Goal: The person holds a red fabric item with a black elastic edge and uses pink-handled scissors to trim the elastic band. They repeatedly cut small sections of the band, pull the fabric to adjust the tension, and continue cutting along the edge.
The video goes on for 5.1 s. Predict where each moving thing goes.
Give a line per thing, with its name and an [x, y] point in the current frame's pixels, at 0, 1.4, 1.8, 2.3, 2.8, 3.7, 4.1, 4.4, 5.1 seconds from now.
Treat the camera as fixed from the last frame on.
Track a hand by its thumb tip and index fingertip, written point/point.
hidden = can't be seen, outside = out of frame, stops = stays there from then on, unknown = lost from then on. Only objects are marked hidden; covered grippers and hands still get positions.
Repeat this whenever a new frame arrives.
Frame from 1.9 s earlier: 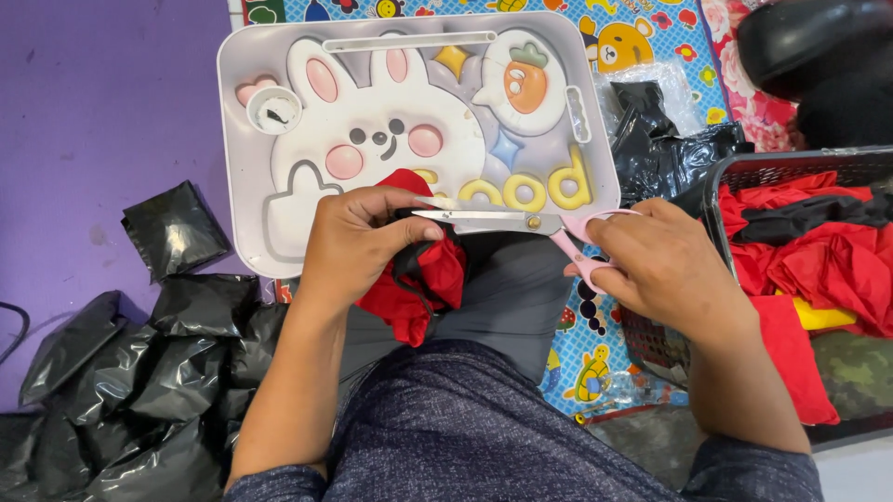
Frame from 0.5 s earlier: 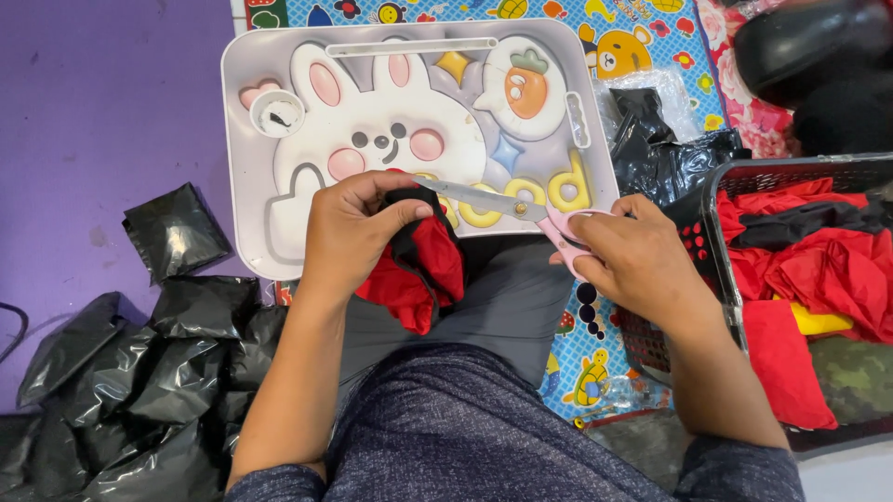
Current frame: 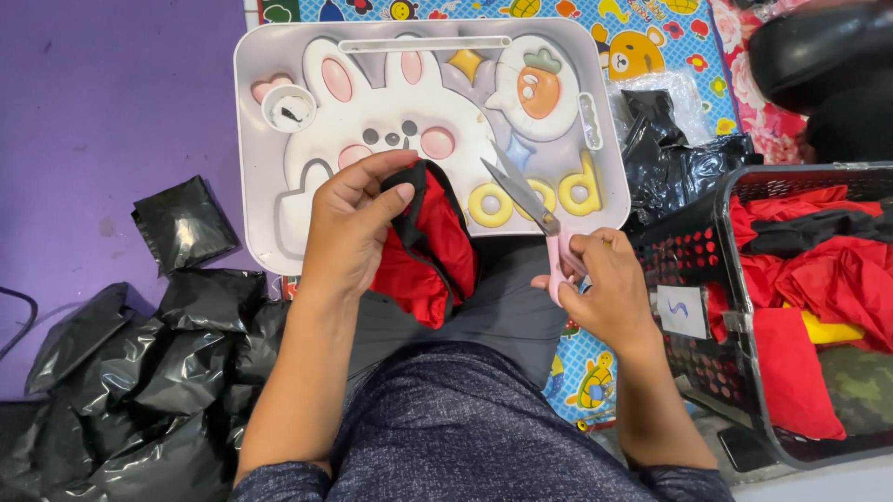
red fabric item with black elastic edge: [424, 245] [427, 251] [427, 243] [466, 236] [484, 198] [471, 195] [476, 225] [496, 227] [489, 209]
pink-handled scissors: [548, 223] [516, 217] [550, 212] [600, 229] [613, 290] hidden hidden hidden hidden
left hand: [416, 192]/[409, 153] [412, 189]/[408, 167] [429, 193]/[413, 165] [432, 174]/[414, 134] [462, 137]/[477, 97] [482, 205]/[488, 167] [463, 219]/[472, 194] [496, 224]/[497, 200] [458, 163]/[467, 181]
right hand: [557, 274]/[564, 251] [546, 246]/[558, 221] [552, 274]/[562, 247] [587, 282]/[599, 256] [589, 308]/[595, 311] [600, 254]/[609, 258] [524, 221]/[530, 205] [523, 210]/[528, 206] [558, 195]/[563, 192]

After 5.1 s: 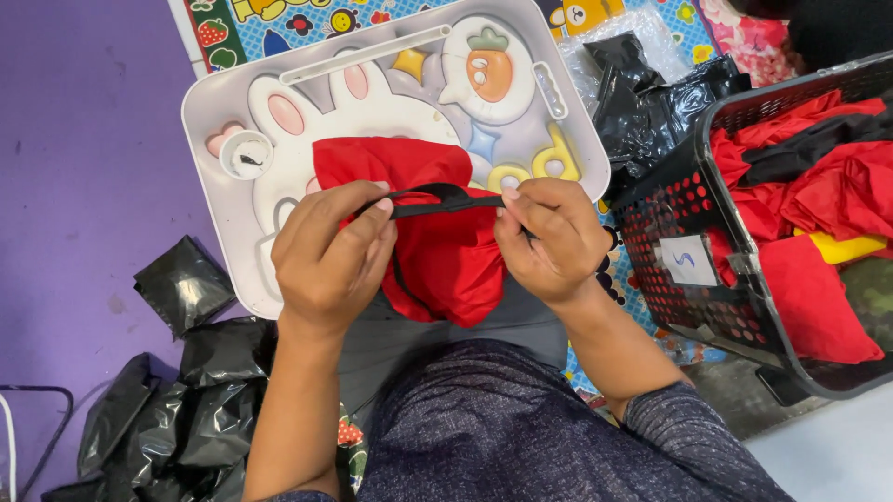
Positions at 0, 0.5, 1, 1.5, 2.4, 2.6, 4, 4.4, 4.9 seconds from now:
left hand: [377, 191]/[390, 207] [433, 212]/[417, 207] [430, 238]/[440, 206] [422, 236]/[418, 209] [433, 229]/[429, 204] [433, 229]/[434, 212] [424, 241]/[432, 231] [442, 257]/[433, 236] [447, 264]/[437, 239]
right hand: [499, 192]/[502, 189] [474, 203]/[480, 198] [461, 208]/[464, 211] [453, 220]/[449, 219] [447, 237]/[438, 212] [448, 229]/[439, 218] [449, 226]/[447, 222] [461, 221]/[461, 226] [457, 227]/[450, 227]

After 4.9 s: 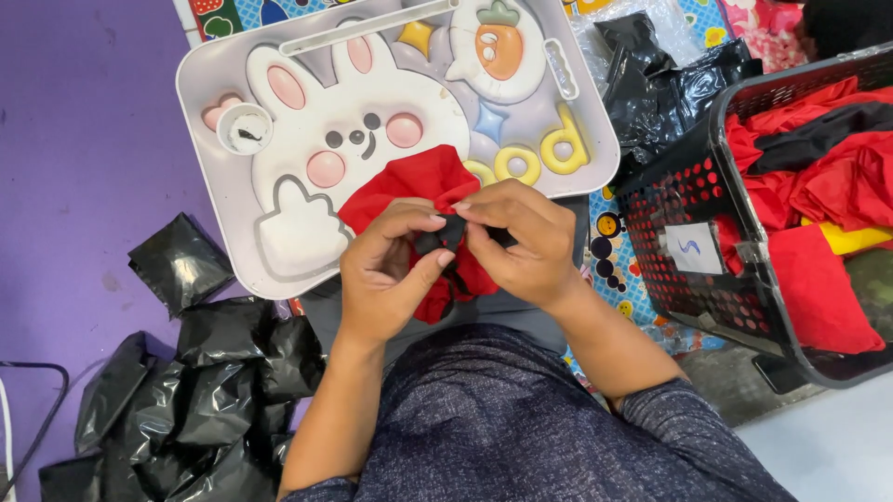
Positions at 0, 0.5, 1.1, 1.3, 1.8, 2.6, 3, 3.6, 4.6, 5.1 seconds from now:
red fabric item with black elastic edge: [433, 226] [420, 231] [423, 235] [423, 240] [419, 246] [420, 248] [423, 251] [410, 255] [401, 246] [407, 244]
pink-handled scissors: hidden hidden hidden hidden hidden hidden hidden [627, 259] [499, 251] [499, 254]
left hand: [454, 250]/[444, 224] [442, 227]/[438, 221] [449, 224]/[444, 218] [447, 225]/[444, 219] [448, 221]/[444, 215] [422, 217]/[430, 209] [419, 220]/[424, 208] [410, 225]/[401, 204] [425, 234]/[410, 222] [428, 235]/[415, 223]
right hand: [466, 212]/[458, 212] [460, 224]/[458, 219] [486, 192]/[479, 204] [455, 214]/[458, 211] [482, 197]/[479, 188] [609, 235]/[616, 239] [586, 292]/[591, 292] [606, 290]/[619, 282] [522, 309]/[529, 281] [536, 301]/[531, 288]

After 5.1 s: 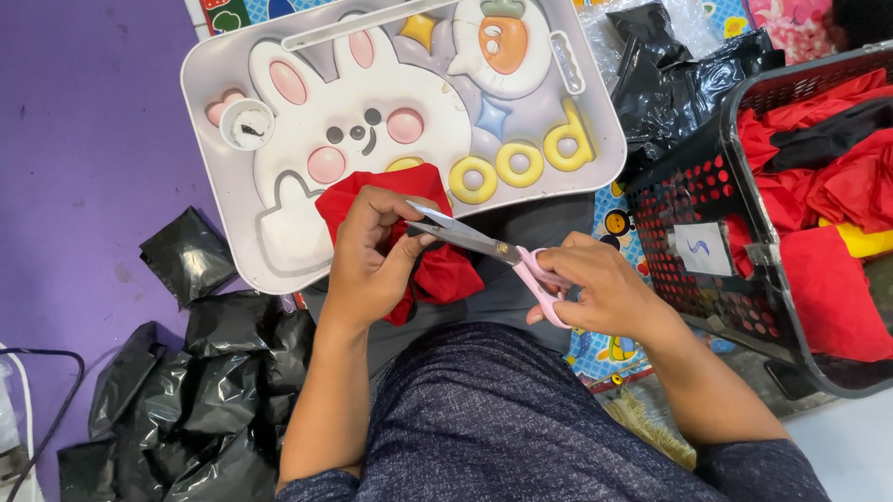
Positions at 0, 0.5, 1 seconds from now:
pink-handled scissors: [505, 251] [531, 232] [500, 262]
right hand: [542, 299]/[537, 286] [530, 305]/[542, 279] [529, 325]/[529, 293]

